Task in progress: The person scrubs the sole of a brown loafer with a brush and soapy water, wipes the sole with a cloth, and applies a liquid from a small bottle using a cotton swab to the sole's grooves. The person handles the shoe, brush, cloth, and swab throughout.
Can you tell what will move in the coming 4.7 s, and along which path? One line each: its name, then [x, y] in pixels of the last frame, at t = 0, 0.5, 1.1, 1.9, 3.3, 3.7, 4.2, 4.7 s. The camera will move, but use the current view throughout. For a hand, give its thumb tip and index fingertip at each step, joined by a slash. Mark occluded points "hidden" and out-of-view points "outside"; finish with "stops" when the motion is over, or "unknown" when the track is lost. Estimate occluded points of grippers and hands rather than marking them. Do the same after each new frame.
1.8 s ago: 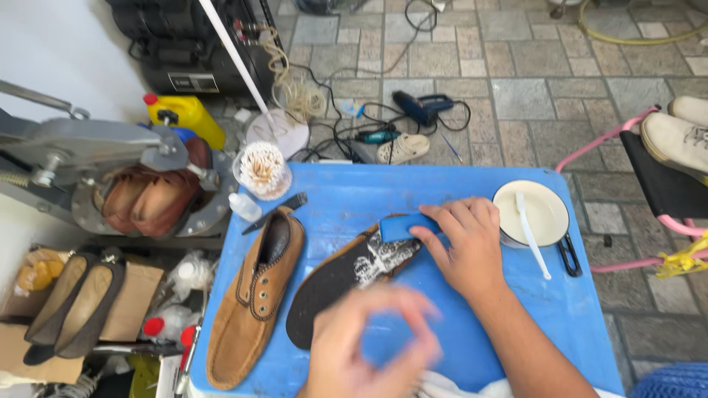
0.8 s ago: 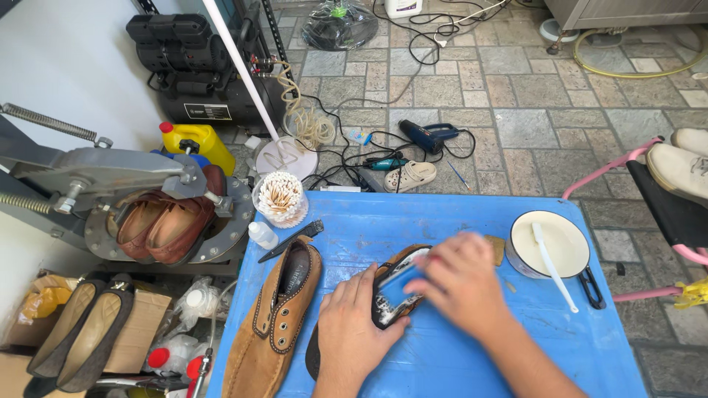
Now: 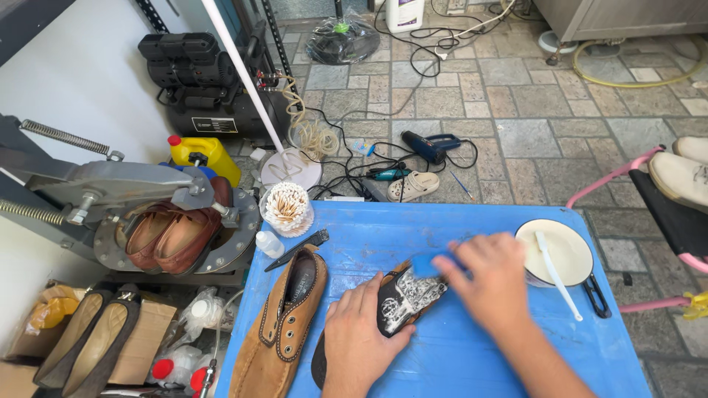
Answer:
blue and red scrub brush: [456, 260] [430, 292] [432, 290] [446, 273] [461, 246] [446, 254] [439, 265] [463, 245]
left hand: [413, 333]/[378, 272] [412, 331]/[380, 271] [412, 331]/[379, 271] [411, 331]/[377, 271] [412, 330]/[378, 270] [414, 330]/[378, 268] [418, 331]/[357, 255] [415, 330]/[359, 255]
right hand: [436, 263]/[451, 249] [418, 309]/[425, 281] [426, 301]/[439, 279] [430, 287]/[442, 262] [437, 253]/[453, 234] [426, 265]/[440, 244] [414, 280]/[432, 256] [434, 257]/[455, 237]

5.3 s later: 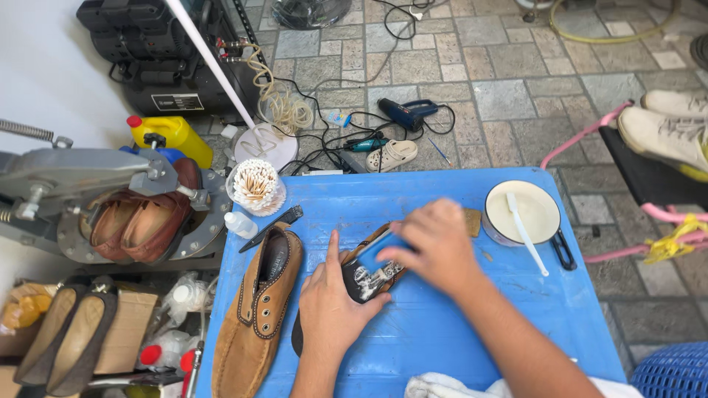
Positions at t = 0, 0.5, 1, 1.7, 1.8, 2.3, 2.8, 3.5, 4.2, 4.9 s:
blue and red scrub brush: [402, 240] [434, 223] [411, 244] [427, 225] [396, 256] [416, 236] [436, 217] [435, 209] [414, 230] [397, 248]
left hand: [389, 301]/[330, 228] [387, 296]/[348, 241] [383, 297]/[346, 239] [382, 297]/[345, 238] [383, 295]/[346, 237] [384, 297]/[348, 237] [385, 296]/[351, 238] [386, 297]/[349, 242] [390, 300]/[351, 242] [389, 301]/[334, 231]
right hand: [384, 262]/[398, 232] [405, 238]/[427, 213] [392, 262]/[410, 235] [399, 254]/[423, 215] [373, 291]/[394, 253] [394, 268]/[413, 229] [404, 243]/[428, 204] [400, 232]/[427, 197] [385, 260]/[408, 220] [374, 278]/[394, 236]

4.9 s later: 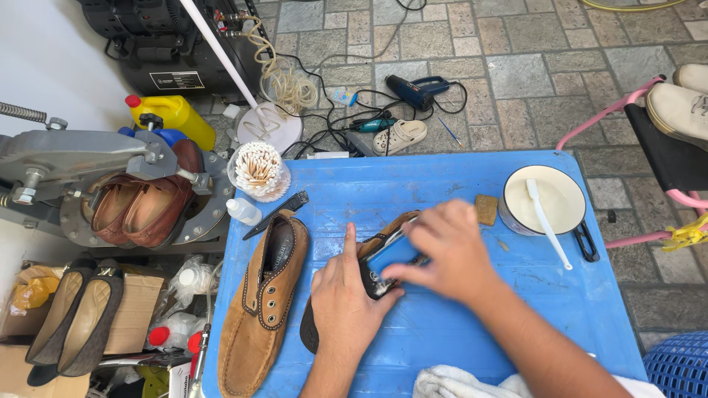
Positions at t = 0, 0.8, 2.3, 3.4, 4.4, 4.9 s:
blue and red scrub brush: [412, 245] [435, 242] [436, 228] [438, 227] [414, 246] [421, 231]
right hand: [388, 276]/[409, 232] [408, 276]/[428, 231] [412, 263]/[432, 218] [412, 262]/[433, 217] [388, 280]/[415, 240] [397, 266]/[419, 220]

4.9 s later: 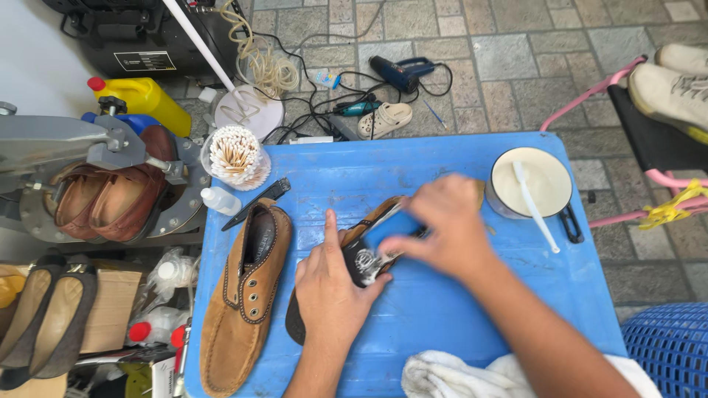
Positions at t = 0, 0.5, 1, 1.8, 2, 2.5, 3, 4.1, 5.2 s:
blue and red scrub brush: [409, 220] [406, 236] [418, 227] [454, 191] [423, 213] [441, 197] [434, 204] [408, 217] [415, 215]
left hand: [389, 281]/[324, 213] [388, 280]/[332, 212] [387, 272]/[373, 238] [387, 279]/[341, 214] [386, 279]/[341, 212] [384, 280]/[337, 214] [380, 277]/[328, 208] stops
right hand: [385, 256]/[408, 209] [379, 268]/[395, 225] [432, 211]/[481, 169] [465, 169]/[465, 165] [435, 198]/[442, 187] [447, 179]/[454, 173] [444, 184]/[454, 178] [412, 207]/[427, 192] [422, 207]/[439, 194]

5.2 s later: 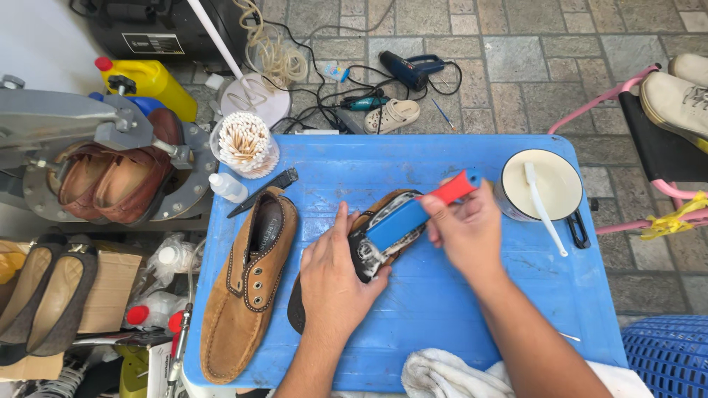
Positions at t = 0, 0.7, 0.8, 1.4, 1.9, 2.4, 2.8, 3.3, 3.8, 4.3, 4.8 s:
blue and red scrub brush: [423, 209] [423, 199] [453, 176] [429, 193] [427, 195] [435, 190] [449, 177] [424, 202] [449, 184] [424, 206] [461, 182]
right hand: [430, 201]/[448, 188] [428, 191]/[445, 178] [461, 160]/[472, 156] [439, 181]/[455, 175] [431, 185]/[450, 177] [445, 175]/[457, 171] [457, 160]/[465, 162] [432, 192]/[446, 181] [454, 169]/[466, 163] [430, 197]/[444, 186] [470, 166]/[483, 161]

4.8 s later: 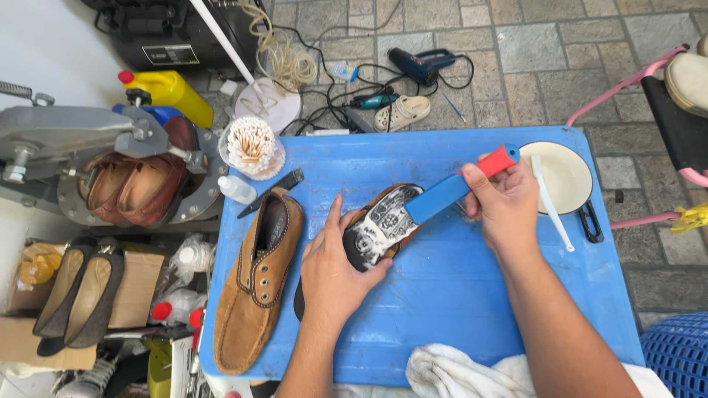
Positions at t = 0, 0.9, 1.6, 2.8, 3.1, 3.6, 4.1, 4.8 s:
brown loafer with soapy black sole: [356, 250] [356, 248] [357, 248] [354, 250] [357, 250] [356, 245] [362, 261] [358, 264]
blue and red scrub brush: [461, 182] [423, 190] [422, 194] [421, 195] [431, 188] [509, 209] [491, 272] [480, 260]
stained white towel: [496, 376] [496, 376] [496, 376] [496, 376] [496, 376] [496, 376] [496, 376] [538, 368]
left hand: [388, 264]/[334, 194] [388, 264]/[336, 192] [388, 264]/[336, 194] [390, 264]/[338, 194] [390, 263]/[340, 195] [382, 254]/[303, 200] [387, 273]/[327, 207] [381, 282]/[309, 205]
right hand: [470, 166]/[483, 161] [428, 183]/[446, 178] [423, 186]/[448, 179] [433, 182]/[448, 174] [445, 176]/[461, 169] [531, 208]/[538, 201] [501, 298]/[509, 276] [564, 286]/[561, 254]

